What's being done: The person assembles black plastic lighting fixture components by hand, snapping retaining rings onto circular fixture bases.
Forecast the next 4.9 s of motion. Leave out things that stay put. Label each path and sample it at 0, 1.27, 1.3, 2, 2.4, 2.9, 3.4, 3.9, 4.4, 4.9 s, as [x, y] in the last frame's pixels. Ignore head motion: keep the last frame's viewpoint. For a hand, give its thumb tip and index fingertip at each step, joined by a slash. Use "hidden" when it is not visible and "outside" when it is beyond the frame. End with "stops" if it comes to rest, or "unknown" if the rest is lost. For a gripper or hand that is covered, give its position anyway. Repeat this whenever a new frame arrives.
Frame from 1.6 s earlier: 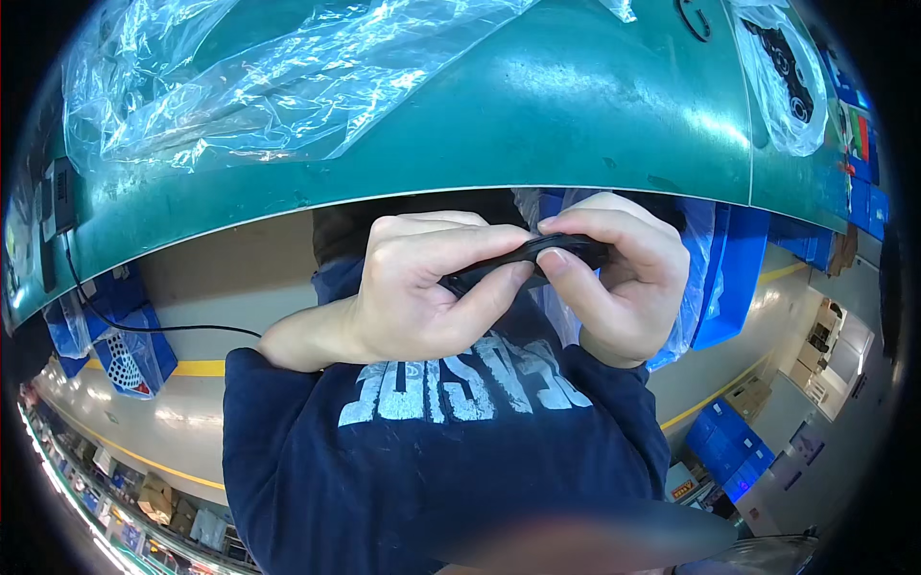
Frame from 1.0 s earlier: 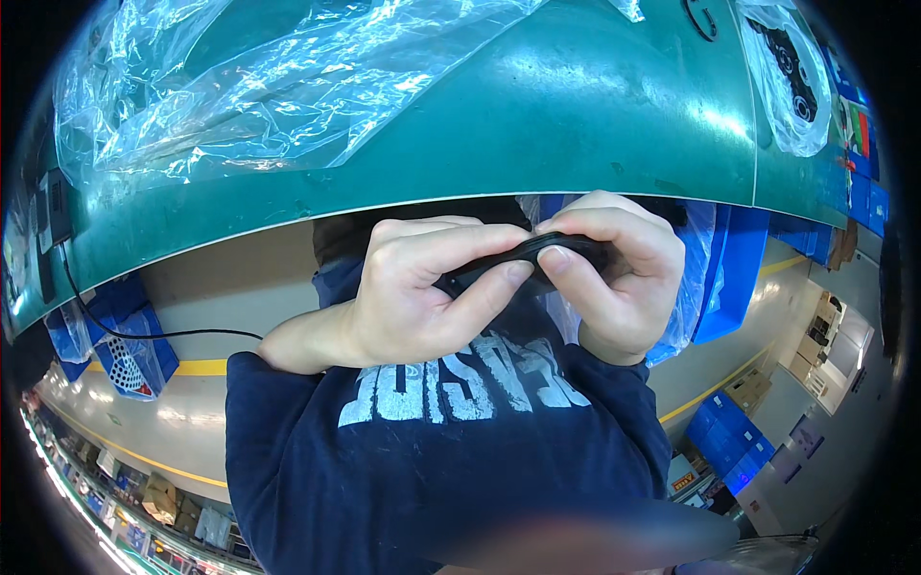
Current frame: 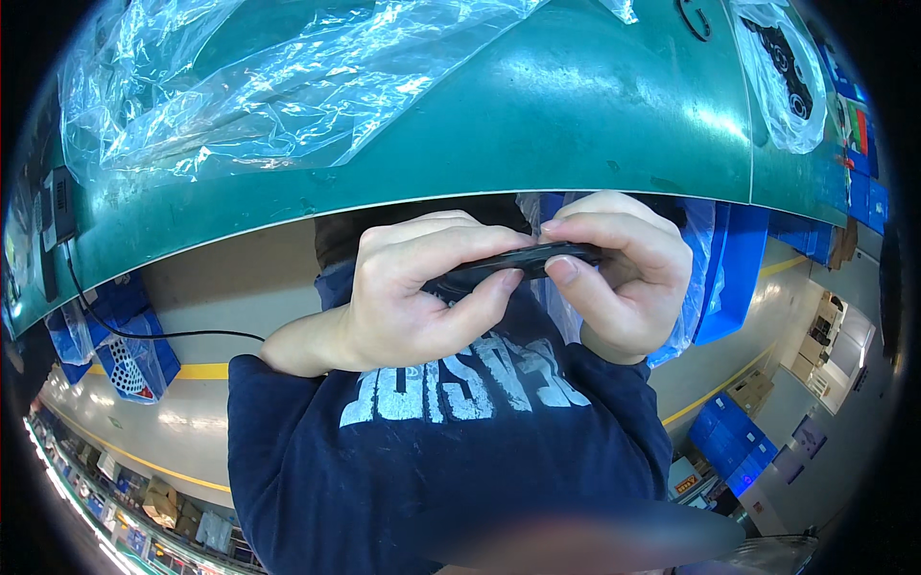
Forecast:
black plastic fixture base with round hole: [524, 260] [514, 256] [514, 255] [510, 252] [513, 250] [511, 254] [521, 262] [531, 277] [524, 283] [519, 307]
left hand: [504, 273]/[520, 239] [508, 268]/[513, 238] [508, 268]/[513, 239] [503, 266]/[506, 239] [506, 267]/[506, 237] [505, 266]/[508, 238] [506, 278]/[522, 243] [505, 277]/[526, 247] [488, 312]/[490, 299] [486, 323]/[482, 321]
right hand: [551, 255]/[551, 221] [547, 259]/[539, 218] [545, 257]/[538, 217] [530, 252]/[530, 222] [538, 247]/[534, 214] [531, 252]/[535, 225] [549, 261]/[549, 223] [547, 280]/[559, 250] [558, 318]/[564, 312] [558, 340]/[563, 339]

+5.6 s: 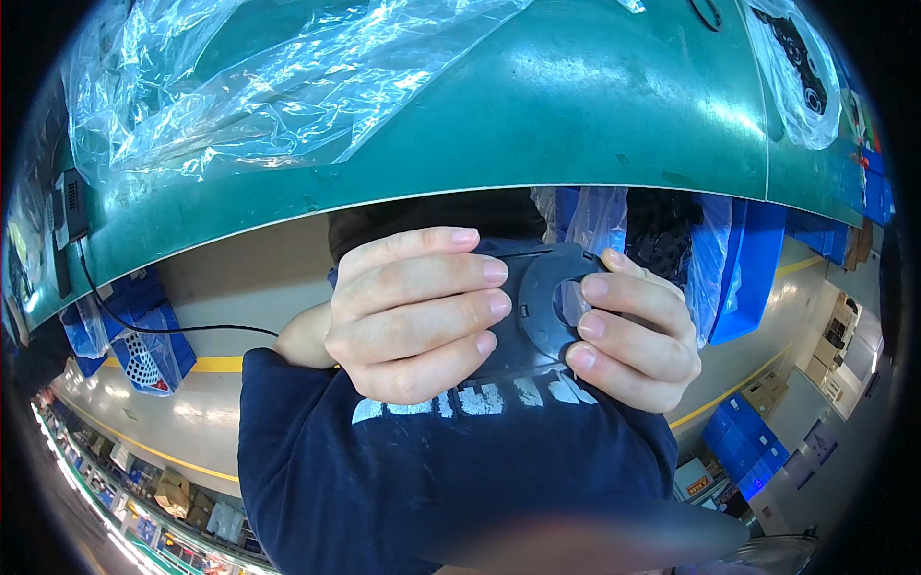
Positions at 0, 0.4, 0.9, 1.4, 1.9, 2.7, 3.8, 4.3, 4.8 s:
black plastic fixture base with round hole: [522, 309] [533, 296] [515, 284] [538, 245] [540, 257] [641, 310] hidden hidden hidden
left hand: [489, 327]/[484, 329] [494, 315]/[508, 294] [516, 294]/[529, 258] [511, 254]/[519, 216] [521, 225]/[535, 226] [518, 214]/[522, 194] [505, 242]/[518, 217] [491, 260]/[509, 234] [299, 273]/[344, 154]
right hand: [564, 340]/[567, 343] [555, 318]/[574, 306] [561, 287]/[576, 266] [553, 258]/[565, 199] [558, 254]/[557, 212] [628, 304]/[645, 308] [754, 155]/[767, 138] [683, 9]/outside outside

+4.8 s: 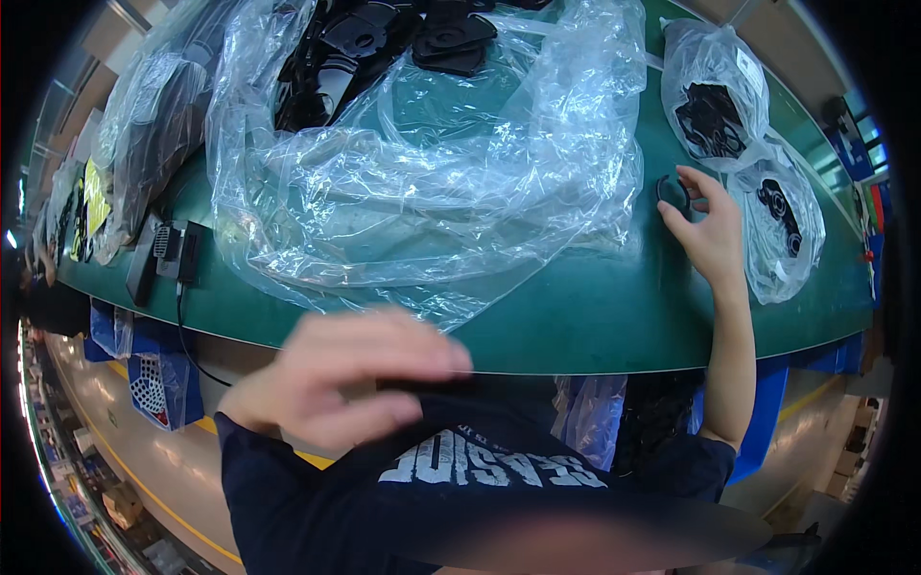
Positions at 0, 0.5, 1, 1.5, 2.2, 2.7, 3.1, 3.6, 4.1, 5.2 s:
black plastic fixture base with round hole: [455, 33] [461, 30] [467, 46] [457, 41] [480, 124] [513, 223] [549, 285] [558, 294] [550, 304] [563, 284]
black C-shaped retaining ring: [673, 197] [673, 197] [673, 197] [673, 197] [673, 197] [673, 197] [673, 197] [673, 197] [673, 197] [569, 260]
small black round plastic insert: hidden hidden hidden hidden [763, 196] [704, 219] [573, 266] [568, 269] [558, 280] [568, 259]
left hand: [416, 399]/[452, 358] [443, 33]/[438, 14] [454, 41]/[449, 24] [451, 63]/[452, 16] [473, 107]/[489, 36] [504, 161]/[513, 155] [551, 276]/[571, 241] [555, 268]/[575, 258] [549, 275]/[566, 269] [549, 278]/[574, 249]
right hand: [668, 207]/[682, 170] [669, 216]/[679, 185] [667, 221]/[675, 193] [668, 221]/[675, 195] [767, 204]/[770, 202] [767, 199]/[769, 199] [599, 306]/[604, 280] [596, 283]/[601, 249] [682, 193]/[690, 174] [573, 293]/[599, 235]

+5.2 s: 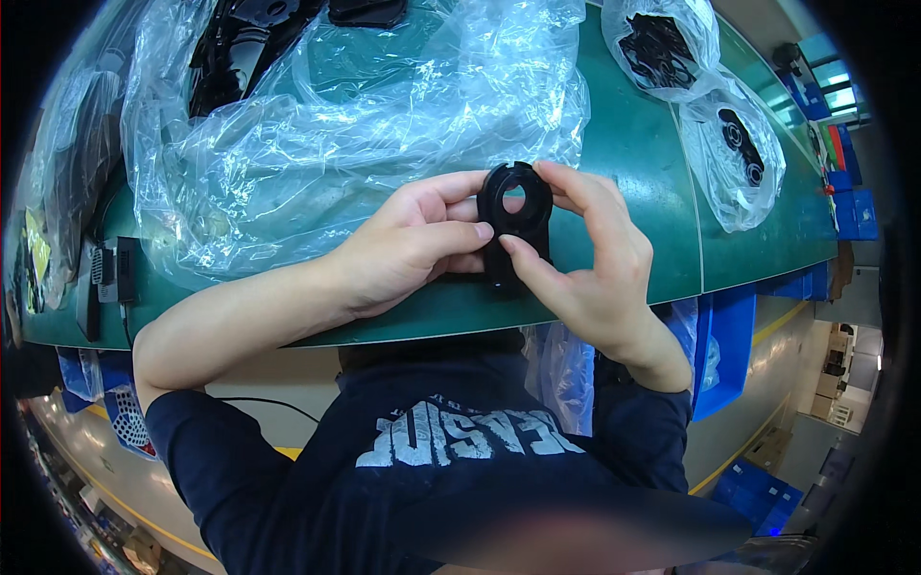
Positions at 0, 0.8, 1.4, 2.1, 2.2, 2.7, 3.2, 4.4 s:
black plastic fixture base with round hole: [514, 227] [512, 264] [515, 271] [512, 241] [513, 242] [507, 239] [510, 265] [511, 283]
black C-shaped retaining ring: [517, 200] [524, 221] [527, 238] [517, 214] [519, 216] [510, 213] [508, 229] [509, 248]
small black round plastic insert: [515, 198] [521, 232] [519, 225] [516, 216] [517, 217] [510, 214] [508, 240] hidden
left hand: [497, 222]/[520, 188] [504, 240]/[526, 225] [505, 246]/[523, 243] [499, 247]/[518, 210] [500, 251]/[518, 209] [496, 250]/[507, 199] [502, 242]/[524, 207] [498, 246]/[511, 231]
right hand: [526, 236]/[547, 168] [527, 228]/[525, 185] [527, 233]/[517, 215] [524, 245]/[554, 201] [528, 246]/[559, 204] [531, 243]/[550, 190] [539, 238]/[547, 215] [525, 248]/[521, 237]

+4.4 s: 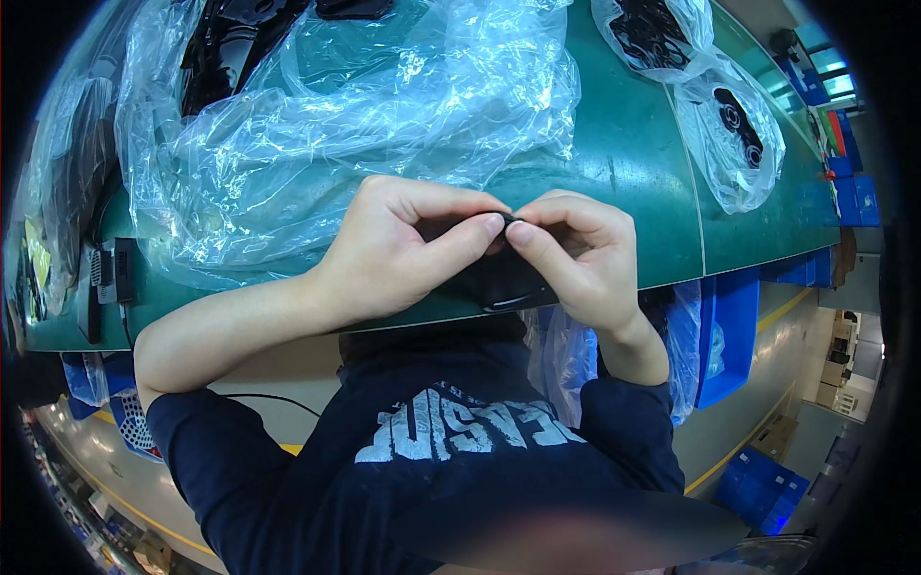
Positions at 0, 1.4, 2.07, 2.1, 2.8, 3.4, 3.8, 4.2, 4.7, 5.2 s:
black plastic fixture base with round hole: [504, 266] [508, 227] [508, 253] [508, 253] [512, 270] [522, 275] [522, 275] [519, 275] [515, 279] [522, 251]
black C-shaped retaining ring: [501, 230] [499, 201] [504, 222] [504, 223] [506, 239] [506, 248] [508, 249] [503, 250] [500, 256] [523, 222]
small black round plastic insert: hidden [499, 206] hidden hidden hidden [503, 255] [505, 256] [500, 258] [497, 263] [524, 224]
left hand: [489, 228]/[502, 214] [497, 231]/[512, 170] [491, 219]/[511, 202] [490, 219]/[511, 202] [489, 236]/[507, 224] [497, 227]/[516, 221] [500, 227]/[519, 221] [498, 228]/[516, 218] [497, 230]/[513, 222] [505, 255]/[518, 229]
right hand: [517, 230]/[512, 219] [542, 201]/[555, 186] [532, 220]/[538, 203] [530, 223]/[535, 205] [522, 242]/[517, 231] [522, 230]/[518, 231] [522, 229]/[514, 228] [521, 226]/[517, 224] [520, 228]/[512, 228] [548, 191]/[536, 165]

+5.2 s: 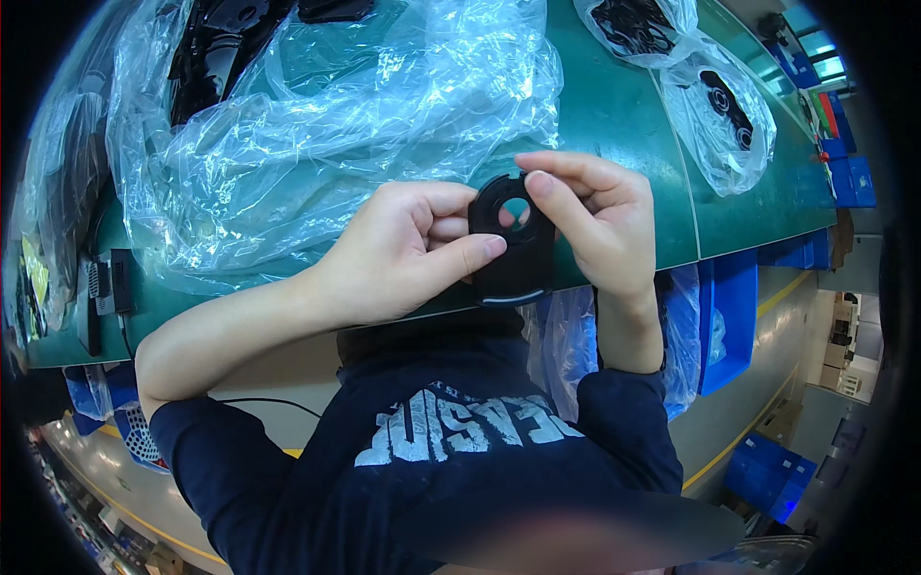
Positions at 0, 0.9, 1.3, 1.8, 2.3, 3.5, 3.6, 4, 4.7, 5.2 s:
black plastic fixture base with round hole: [512, 241] [512, 227] [518, 246] [516, 233] [511, 235] [570, 332] [608, 329] [630, 363] hidden hidden
black C-shaped retaining ring: [512, 213] [511, 196] [519, 222] [515, 204] [505, 210] [563, 323] [605, 316] hidden hidden hidden
small black round plastic insert: [514, 214] [511, 198] [519, 223] [514, 205] [504, 211] [563, 323] [605, 316] hidden hidden hidden
left hand: [495, 246]/[508, 221] [495, 241]/[509, 204] [497, 255]/[513, 222] [496, 217]/[514, 210] [480, 188]/[507, 205] [474, 271]/[501, 251] [478, 266]/[501, 249] [460, 258]/[481, 232] [477, 276]/[501, 250] [439, 161]/[486, 106]
right hand: [535, 180]/[523, 155] [522, 207]/[529, 143] [542, 185]/[524, 177] [537, 218]/[528, 171] [534, 238]/[518, 191] [588, 329]/[583, 315] [615, 326]/[612, 318] [622, 358]/[638, 362] [617, 350]/[630, 346] [632, 287]/[631, 271]

